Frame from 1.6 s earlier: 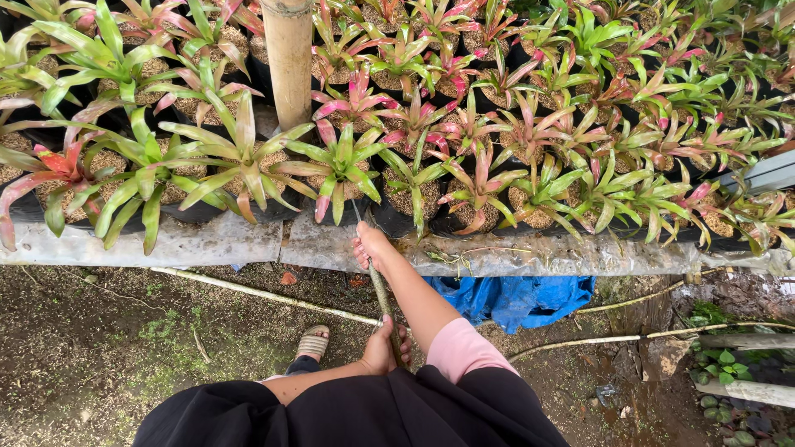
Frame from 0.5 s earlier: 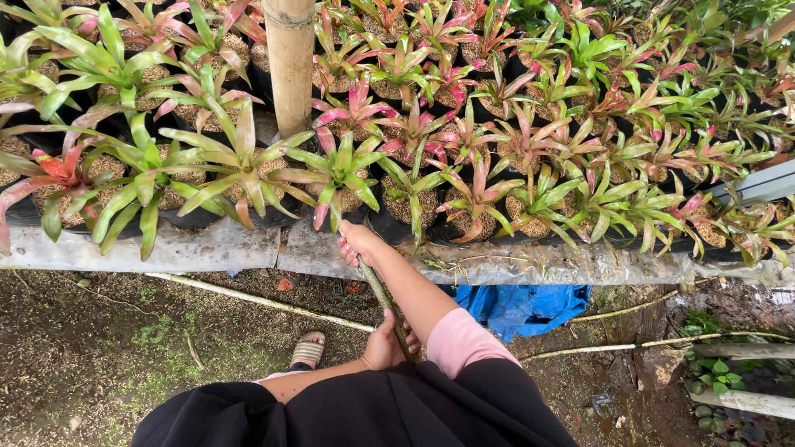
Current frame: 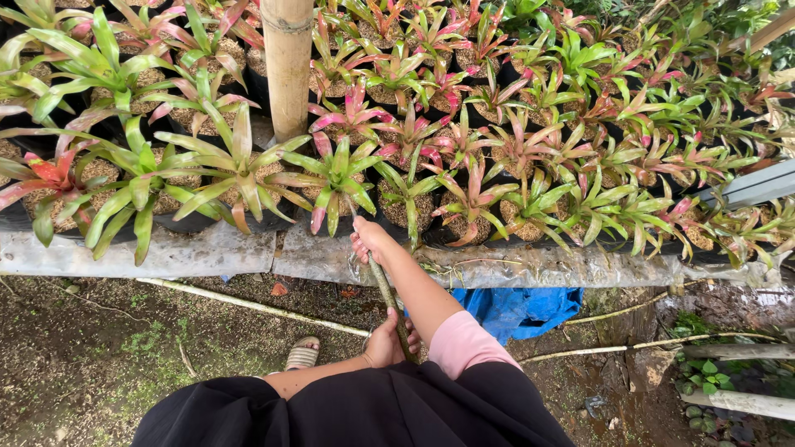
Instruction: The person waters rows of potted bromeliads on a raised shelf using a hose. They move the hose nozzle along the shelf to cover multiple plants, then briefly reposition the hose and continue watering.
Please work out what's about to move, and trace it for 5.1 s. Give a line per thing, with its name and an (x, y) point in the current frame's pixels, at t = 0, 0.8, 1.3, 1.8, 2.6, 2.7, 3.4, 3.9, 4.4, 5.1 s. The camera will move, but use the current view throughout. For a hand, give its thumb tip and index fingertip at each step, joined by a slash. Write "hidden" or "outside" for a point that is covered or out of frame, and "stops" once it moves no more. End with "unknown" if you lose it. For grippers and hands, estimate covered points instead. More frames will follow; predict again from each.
greenish garden hose: (384, 287) (395, 271) (391, 263) (388, 264) (402, 274) (404, 272) (373, 238) (368, 243) (363, 245) (377, 257)
left hand: (391, 306)/(406, 327) (401, 295)/(412, 318) (396, 286)/(407, 309) (394, 292)/(406, 313) (410, 300)/(424, 321) (411, 299)/(427, 318) (378, 268)/(389, 288) (372, 269)/(383, 293) (368, 273)/(380, 296) (383, 285)/(395, 307)
right hand: (353, 224)/(359, 237) (372, 205)/(376, 218) (366, 193)/(370, 210) (367, 192)/(369, 211) (371, 203)/(378, 220) (375, 199)/(379, 218) (358, 161)/(358, 186) (355, 168)/(353, 191) (344, 174)/(347, 194) (359, 181)/(362, 198)

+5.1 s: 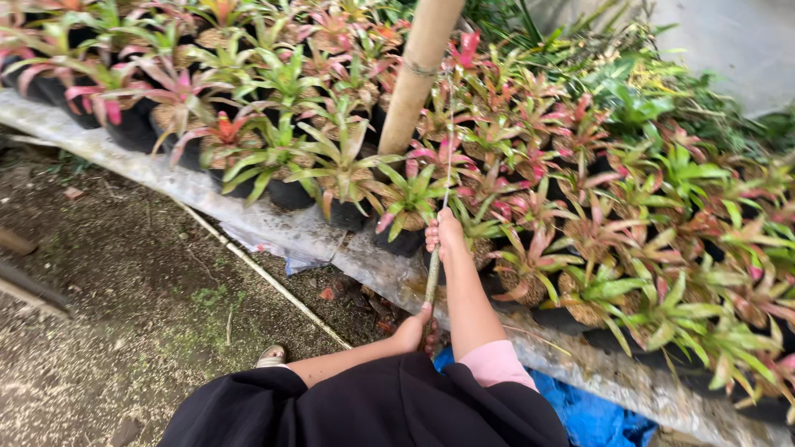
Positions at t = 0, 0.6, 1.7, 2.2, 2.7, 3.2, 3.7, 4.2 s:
greenish garden hose: (432, 278) (426, 286) (427, 293) (407, 299) (425, 309) (414, 315) (402, 302) (429, 300)
left hand: (428, 304)/(432, 328) (423, 311)/(429, 337) (424, 317)/(429, 341) (406, 322)/(413, 346) (427, 332)/(438, 356) (422, 341)/(436, 369) (404, 329)/(409, 358) (419, 323)/(415, 349)
right hand: (440, 210)/(437, 224) (433, 216)/(430, 232) (431, 230)/(430, 243) (403, 230)/(403, 248) (410, 242)/(411, 256) (389, 251)/(395, 263) (401, 227)/(397, 246) (459, 236)/(447, 251)

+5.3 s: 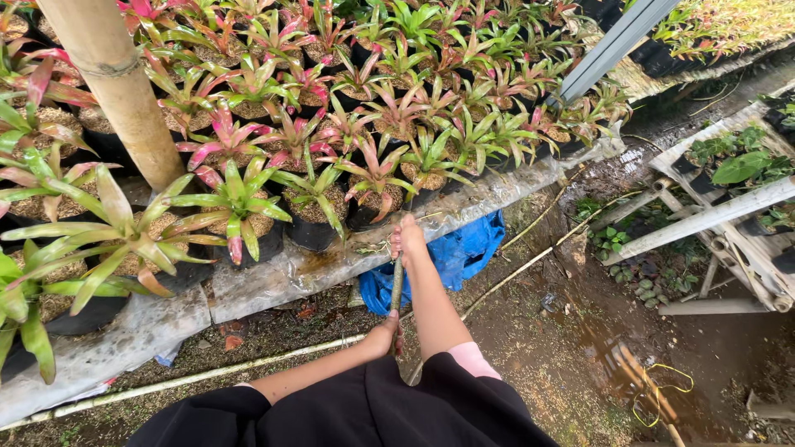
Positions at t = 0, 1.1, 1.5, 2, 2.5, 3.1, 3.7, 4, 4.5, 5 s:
greenish garden hose: (397, 286) (339, 280) (332, 280) (344, 272) (362, 280) (422, 297) (412, 301) (379, 293) (346, 296) (323, 303)
left hand: (396, 307)/(403, 330) (349, 299)/(366, 320) (346, 299)/(364, 315) (353, 296)/(367, 314) (365, 300)/(376, 321) (413, 320)/(415, 343) (404, 323)/(404, 347) (383, 315)/(394, 336) (359, 317)/(376, 337) (341, 320)/(365, 330)
right hand: (408, 214)/(399, 232) (313, 209)/(317, 229) (292, 213)/(301, 231) (326, 199)/(328, 219) (361, 202)/(358, 224) (447, 233)/(441, 247) (439, 236)/(432, 250) (368, 220)/(370, 238) (318, 229)/(325, 246) (266, 248)/(280, 261)

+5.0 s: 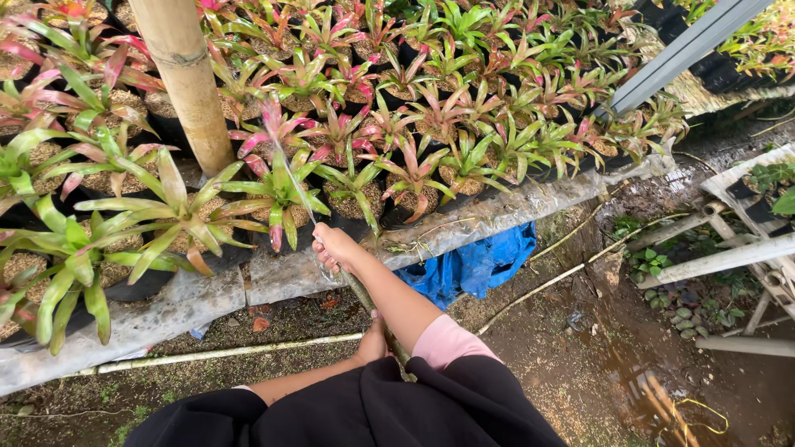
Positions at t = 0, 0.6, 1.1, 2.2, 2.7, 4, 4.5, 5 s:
greenish garden hose: (360, 292) (353, 289) (354, 285) (326, 305) (296, 329) (308, 326) stops
left hand: (375, 310)/(396, 323) (368, 308)/(390, 320) (367, 306)/(391, 316) (350, 320)/(377, 324) (322, 342)/(351, 342) (334, 343)/(361, 344) (333, 339)/(360, 337) (332, 337)/(356, 330)
right hand: (314, 233)/(325, 247) (306, 230)/(317, 245) (308, 225)/(319, 240) (267, 261)/(281, 272) (232, 286)/(244, 298) (246, 279)/(260, 292) stops

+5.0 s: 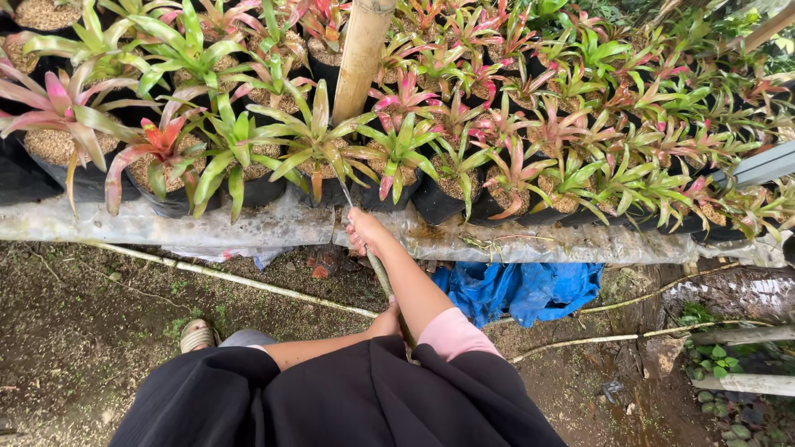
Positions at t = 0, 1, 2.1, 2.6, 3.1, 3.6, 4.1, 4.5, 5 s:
greenish garden hose: (381, 276) (367, 276) (345, 232) (339, 242) (341, 237) (335, 236) (333, 252) (332, 261) (328, 273)
left hand: (396, 297)/(418, 299) (383, 308)/(403, 325) (351, 262)/(366, 293) (342, 267)/(355, 291) (345, 262)/(359, 283) (340, 263)/(366, 276) (328, 262)/(365, 292) (328, 273)/(362, 302) (323, 286)/(356, 313)
right hand: (348, 214)/(353, 228) (350, 214)/(350, 233) (336, 152)/(330, 174) (332, 171)/(328, 189) (337, 166)/(335, 183) (323, 166)/(321, 187) (324, 197)/(320, 212) (323, 206)/(321, 220) (319, 212)/(317, 228)

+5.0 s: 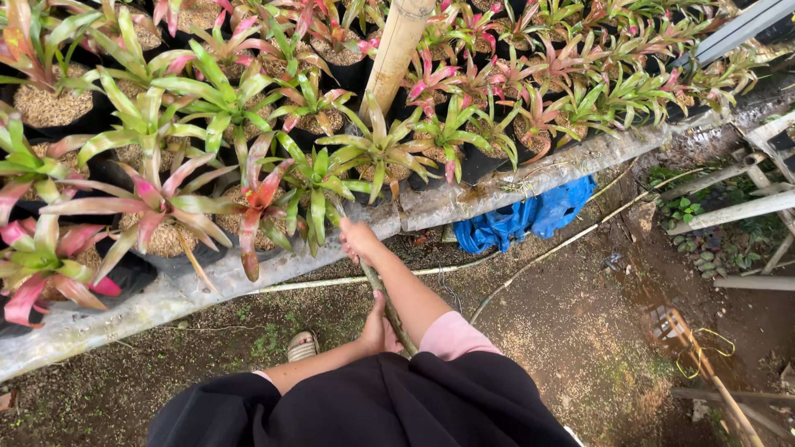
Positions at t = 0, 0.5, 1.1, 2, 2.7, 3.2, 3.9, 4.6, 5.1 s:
greenish garden hose: (373, 277) (375, 283) (369, 280) (374, 279) (371, 277) (377, 281) (367, 273) (361, 271) (335, 283)
left hand: (375, 292)/(411, 302) (379, 294)/(406, 323) (376, 293)/(407, 312) (381, 292)/(403, 320) (377, 296)/(411, 309) (382, 296)/(415, 311) (374, 288)/(406, 302) (367, 286)/(400, 300) (353, 297)/(398, 302)
right hand: (341, 222)/(344, 238) (339, 227)/(341, 243) (331, 221)/(335, 238) (338, 220)/(341, 238) (341, 218)/(342, 236) (350, 223)/(351, 240) (335, 214)/(337, 233) (323, 211)/(328, 233) (288, 237)/(298, 256)

